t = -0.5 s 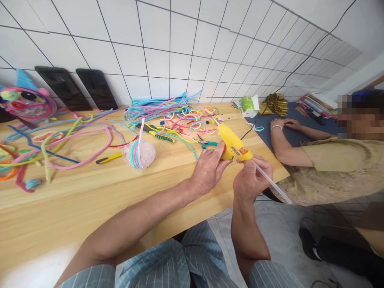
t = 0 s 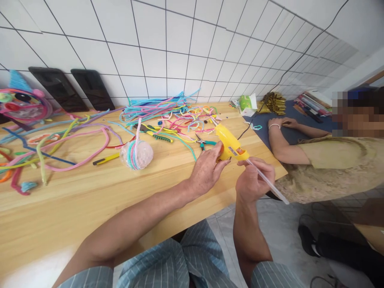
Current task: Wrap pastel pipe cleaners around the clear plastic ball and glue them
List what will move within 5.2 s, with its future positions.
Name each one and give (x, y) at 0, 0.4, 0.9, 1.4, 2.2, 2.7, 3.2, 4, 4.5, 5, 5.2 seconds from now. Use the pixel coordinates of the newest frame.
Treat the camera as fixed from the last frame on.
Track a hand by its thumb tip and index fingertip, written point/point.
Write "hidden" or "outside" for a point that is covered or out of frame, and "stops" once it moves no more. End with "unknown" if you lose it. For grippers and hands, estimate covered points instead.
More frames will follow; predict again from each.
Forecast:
yellow hot glue gun: (229, 142) (230, 143) (230, 143) (231, 143) (231, 144) (231, 143) (231, 143) (232, 143) (231, 141) (230, 138) (225, 132)
translucent glue stick: (268, 182) (274, 179) (277, 179) (281, 186) (280, 191) (278, 190) (276, 188) (275, 188) (264, 173) (263, 171) (262, 160)
left hand: (229, 161)/(225, 142) (229, 161)/(225, 143) (229, 161)/(226, 141) (229, 162)/(226, 142) (230, 163)/(226, 142) (230, 163)/(227, 140) (229, 163)/(226, 141) (230, 163)/(226, 141) (229, 160)/(224, 141) (221, 156)/(225, 136) (221, 159)/(214, 132)
right hand: (247, 165)/(250, 163) (252, 164)/(250, 164) (252, 162)/(249, 165) (250, 163)/(252, 165) (246, 165)/(251, 165) (247, 164)/(251, 164) (247, 164)/(250, 164) (247, 164)/(250, 166) (236, 160)/(244, 151) (213, 149)/(211, 144) (211, 144)/(212, 139)

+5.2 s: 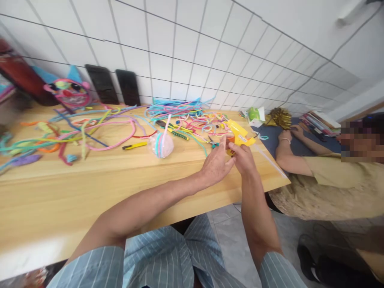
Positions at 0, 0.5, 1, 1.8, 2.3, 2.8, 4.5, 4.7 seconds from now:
yellow hot glue gun: (239, 134) (195, 130) (191, 140) (204, 141) (199, 142) (186, 139) (179, 139) (179, 140)
translucent glue stick: (271, 160) (222, 146) (217, 153) (229, 146) (224, 143) (211, 129) (202, 132) (201, 132)
left hand: (232, 158)/(229, 134) (160, 162)/(159, 153) (163, 155)/(149, 134) (165, 155)/(158, 139) (167, 155)/(166, 138) (166, 152)/(168, 138) (164, 149)/(168, 138) (164, 149)/(168, 138)
right hand: (226, 143)/(225, 140) (194, 140)/(195, 135) (190, 149)/(190, 144) (201, 151)/(198, 150) (202, 150)/(198, 150) (195, 146)/(196, 146) (189, 146)/(189, 148) (190, 147)/(190, 146)

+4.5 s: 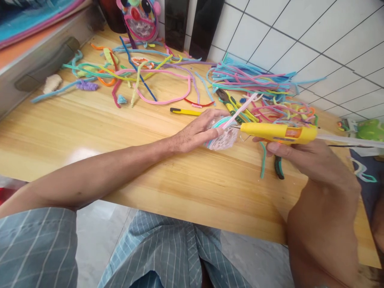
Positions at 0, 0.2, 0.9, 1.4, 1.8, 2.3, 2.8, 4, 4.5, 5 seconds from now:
yellow hot glue gun: (278, 134) (278, 134) (278, 133) (278, 133) (316, 136) (341, 170) (337, 169) stops
translucent glue stick: (351, 141) (351, 141) (350, 140) (351, 141) outside outside (377, 188) stops
left hand: (224, 132)/(231, 118) (224, 133)/(231, 118) (223, 134)/(230, 118) (224, 133)/(231, 117) (223, 134)/(227, 118) (220, 136)/(224, 118) (221, 136)/(225, 118) (225, 143)/(234, 123) (225, 143)/(234, 123) (226, 137)/(233, 124)
right hand: (264, 146)/(256, 145) (265, 147)/(260, 144) (264, 145)/(254, 143) (265, 144)/(257, 145) (291, 145)/(285, 142) (325, 161)/(322, 168) unknown

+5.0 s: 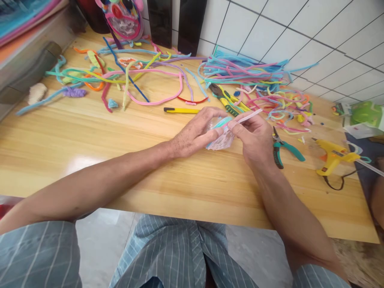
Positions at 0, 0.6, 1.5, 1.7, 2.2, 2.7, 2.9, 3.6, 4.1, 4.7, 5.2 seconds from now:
left hand: (222, 133)/(229, 118) (223, 133)/(229, 118) (222, 140)/(230, 121) (221, 139)/(228, 129) (222, 138)/(230, 131) (223, 139)/(228, 132) (221, 138)/(229, 132) (218, 139)/(227, 130) (215, 138)/(227, 130) (216, 138)/(228, 131) (218, 137)/(224, 131)
right hand: (225, 119)/(232, 123) (227, 117)/(233, 123) (228, 118)/(235, 122) (230, 117)/(236, 121) (234, 114)/(240, 121) (233, 113)/(237, 120) (232, 113)/(237, 118) (230, 115)/(236, 120) (231, 116)/(235, 121) (229, 116)/(234, 122) (228, 113)/(229, 119)

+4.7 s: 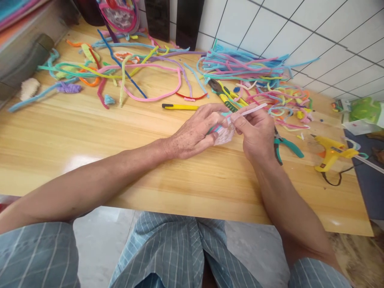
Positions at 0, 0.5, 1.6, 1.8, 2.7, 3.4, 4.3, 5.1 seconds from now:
clear plastic ball wrapped with pastel pipe cleaners: (221, 128) (222, 129) (217, 131) (217, 131) (217, 136) (219, 133) (221, 131) (225, 128)
left hand: (216, 135)/(229, 128) (218, 134)/(224, 128) (214, 129)/(215, 130) (211, 130)/(212, 128) (208, 137)/(222, 118) (222, 153)/(231, 118) (223, 136)/(228, 114) (228, 138)/(228, 113)
right hand: (230, 112)/(234, 118) (229, 109)/(229, 115) (219, 118)/(222, 113) (216, 121)/(220, 115) (214, 132)/(219, 117) (223, 133)/(227, 117) (231, 125)/(225, 113) (238, 126)/(234, 122)

